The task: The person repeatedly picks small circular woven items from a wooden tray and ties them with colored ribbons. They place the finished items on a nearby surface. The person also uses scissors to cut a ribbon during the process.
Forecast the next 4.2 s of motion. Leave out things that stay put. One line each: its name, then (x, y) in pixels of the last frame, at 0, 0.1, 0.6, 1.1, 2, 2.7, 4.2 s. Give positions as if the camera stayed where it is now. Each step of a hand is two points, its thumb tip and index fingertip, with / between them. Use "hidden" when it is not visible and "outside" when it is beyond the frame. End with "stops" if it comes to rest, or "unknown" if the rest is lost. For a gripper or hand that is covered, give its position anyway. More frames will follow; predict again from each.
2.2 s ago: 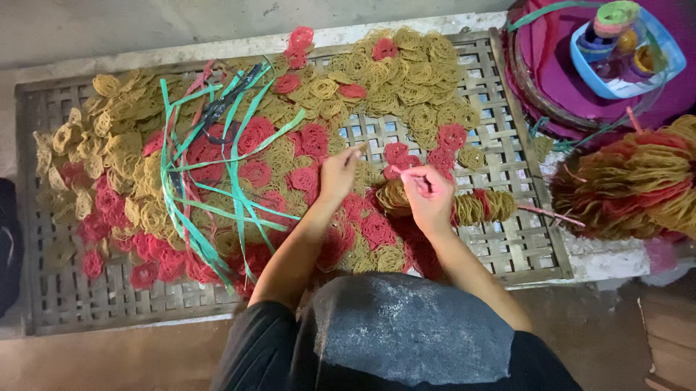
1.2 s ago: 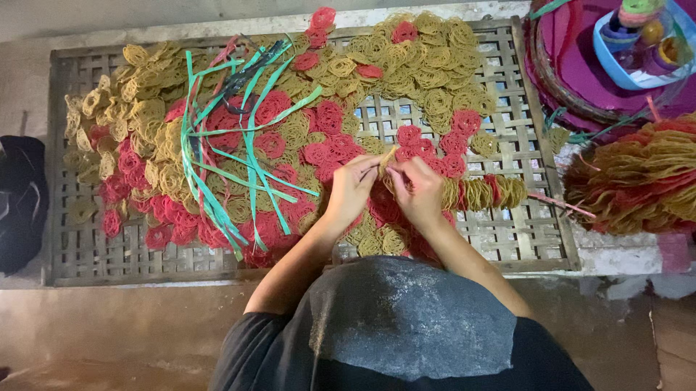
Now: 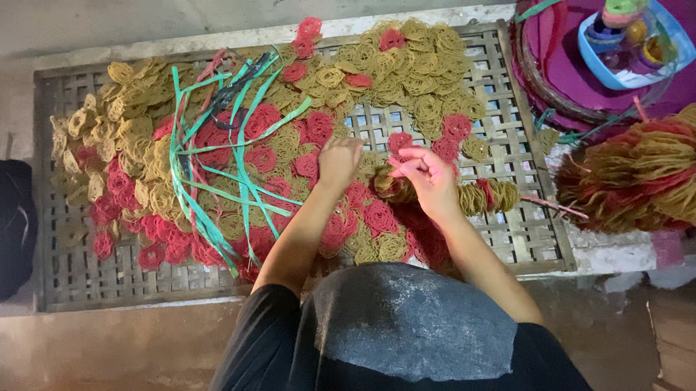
yellow woven disc: (343, 135) (357, 137) (375, 159) (379, 160) (385, 170) (383, 184) (389, 196)
left hand: (366, 137)/(368, 132) (354, 134)/(359, 134) (362, 159)/(375, 159) (368, 162)/(378, 158) (377, 174)/(381, 164) (376, 160)/(379, 154) (379, 173)/(381, 162)
right hand: (405, 166)/(401, 159) (402, 167)/(401, 162) (388, 170)/(389, 168) (387, 172)/(391, 170) (391, 172)/(390, 149) (384, 180)/(385, 171) (407, 187)/(403, 182)

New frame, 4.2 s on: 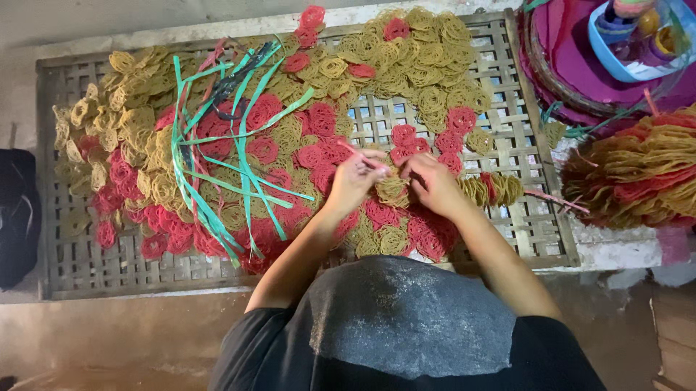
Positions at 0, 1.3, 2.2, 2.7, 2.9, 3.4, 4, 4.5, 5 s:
pink ribbon strung with yellow and red woven discs: (463, 190) (453, 190) (445, 190) (448, 191) (451, 191) stops
left hand: (382, 166)/(384, 155) (371, 158)/(373, 153) (379, 169)/(385, 174) (369, 179)/(365, 174) (376, 173)/(372, 169) (376, 167)/(376, 161) (379, 176)/(386, 176) (381, 183)/(384, 171) (387, 180)/(389, 178)
right hand: (410, 181)/(406, 175) (383, 174)/(383, 165) (378, 200)/(376, 193) (381, 180)/(378, 175) (383, 173)/(380, 167) (380, 174)/(383, 168) (386, 175)/(386, 170) (383, 176)/(387, 172) (393, 162)/(390, 146)

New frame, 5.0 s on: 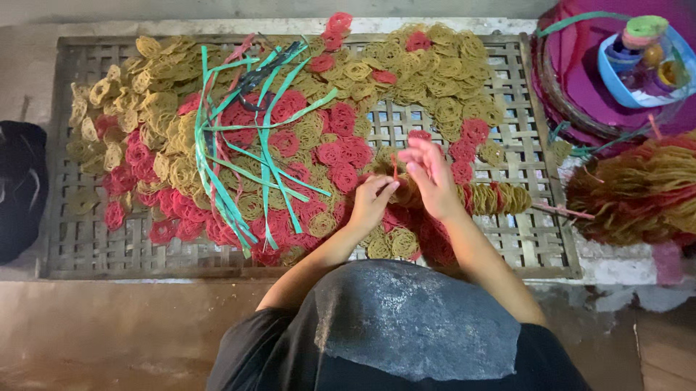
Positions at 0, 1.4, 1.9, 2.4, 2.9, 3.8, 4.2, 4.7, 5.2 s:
yellow woven disc: hidden hidden (361, 159) (373, 162) stops
left hand: (397, 185)/(399, 183) (358, 115)/(361, 102) (350, 158)/(359, 149) (358, 166)/(366, 153) (361, 169)/(368, 154) (354, 173)/(361, 161) (359, 174)/(364, 160) (365, 177)/(369, 161) (365, 178)/(367, 161)
right hand: (408, 167)/(405, 151) (406, 183)/(403, 180) (387, 181)/(388, 182) (385, 183)/(386, 182) (381, 179)/(385, 178) (384, 177)/(380, 173) stops

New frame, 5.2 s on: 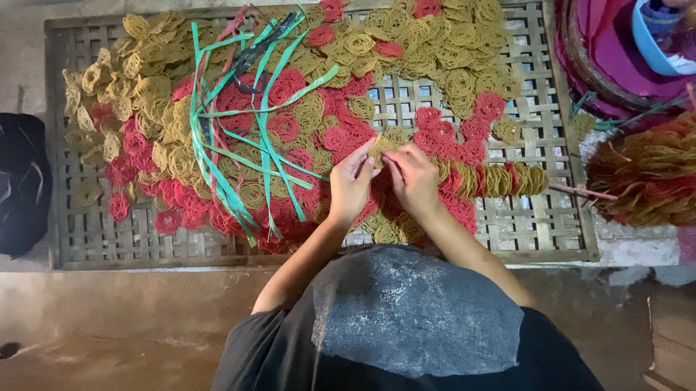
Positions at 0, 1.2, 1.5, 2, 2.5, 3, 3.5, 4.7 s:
pink ribbon strung with yellow and red woven discs: (468, 179) (472, 180) (472, 179) (469, 177) (481, 176) (486, 174) (492, 179) (462, 199)
yellow woven disc: (378, 149) (396, 162) (396, 160) hidden hidden hidden hidden hidden
heap of yellow woven discs: (460, 35) (460, 35) (460, 35) (460, 35) (460, 35) (460, 35) (460, 35) (446, 79)
left hand: (371, 160)/(373, 141) (386, 152)/(390, 150) (387, 140)/(389, 138) (391, 155)/(400, 134) (398, 148)/(399, 133) (465, 381)/(506, 346) (406, 382)/(439, 363) (474, 81)/(475, 55)
right hand: (387, 159)/(387, 153) (409, 165)/(404, 155) (404, 154)/(400, 148) (408, 126)/(405, 132) (403, 124)/(398, 128) (429, 141)/(422, 133) (446, 152)/(442, 141) (425, 211)/(425, 206)

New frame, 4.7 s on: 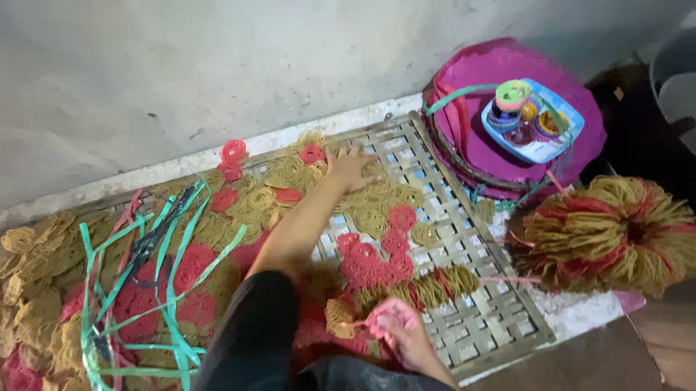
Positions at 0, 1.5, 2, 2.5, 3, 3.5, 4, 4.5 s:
heap of yellow woven discs: (359, 187) (333, 239) stops
yellow woven disc: hidden (321, 279) (323, 291) (323, 303) (335, 297) hidden hidden hidden
yellow woven disc: hidden hidden hidden hidden hidden hidden (290, 250) (307, 267)
left hand: (385, 180)/(379, 157) (322, 296)/(324, 268) (318, 306)/(326, 275) (319, 297)/(318, 288) (302, 284)/(294, 286) (312, 263)/(321, 238) (290, 262)/(289, 239) (305, 280)/(311, 264)
right hand: (381, 319)/(379, 314) (330, 294)/(336, 293) (329, 291)/(335, 290) (328, 309)/(323, 292) (348, 289)/(339, 290) (369, 267)/(358, 273) (336, 278)/(337, 273) (321, 279)/(324, 276)

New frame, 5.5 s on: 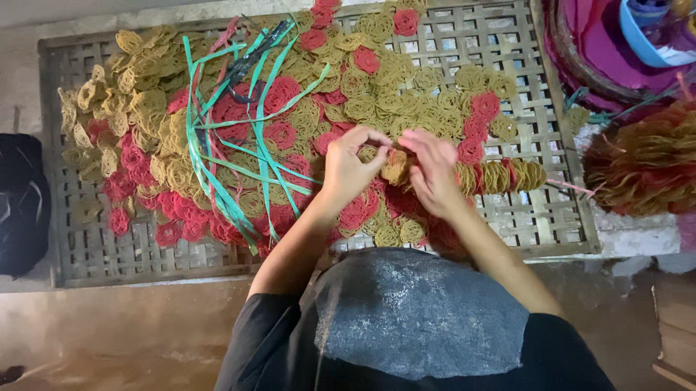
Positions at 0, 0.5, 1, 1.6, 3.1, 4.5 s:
yellow woven disc: hidden (365, 153) (366, 155) (385, 159) hidden hidden
red woven disc: hidden hidden hidden hidden (364, 162) (390, 170)
left hand: (385, 148)/(386, 139) (355, 155)/(361, 142) (350, 150)/(365, 143) (374, 158)/(382, 152) (355, 163)/(364, 152) (334, 150)/(339, 128)
right hand: (417, 169)/(408, 149) (398, 162)/(393, 155) (391, 164)/(391, 161) (393, 162)/(391, 152) (379, 168)/(382, 167) (398, 156)/(392, 152)

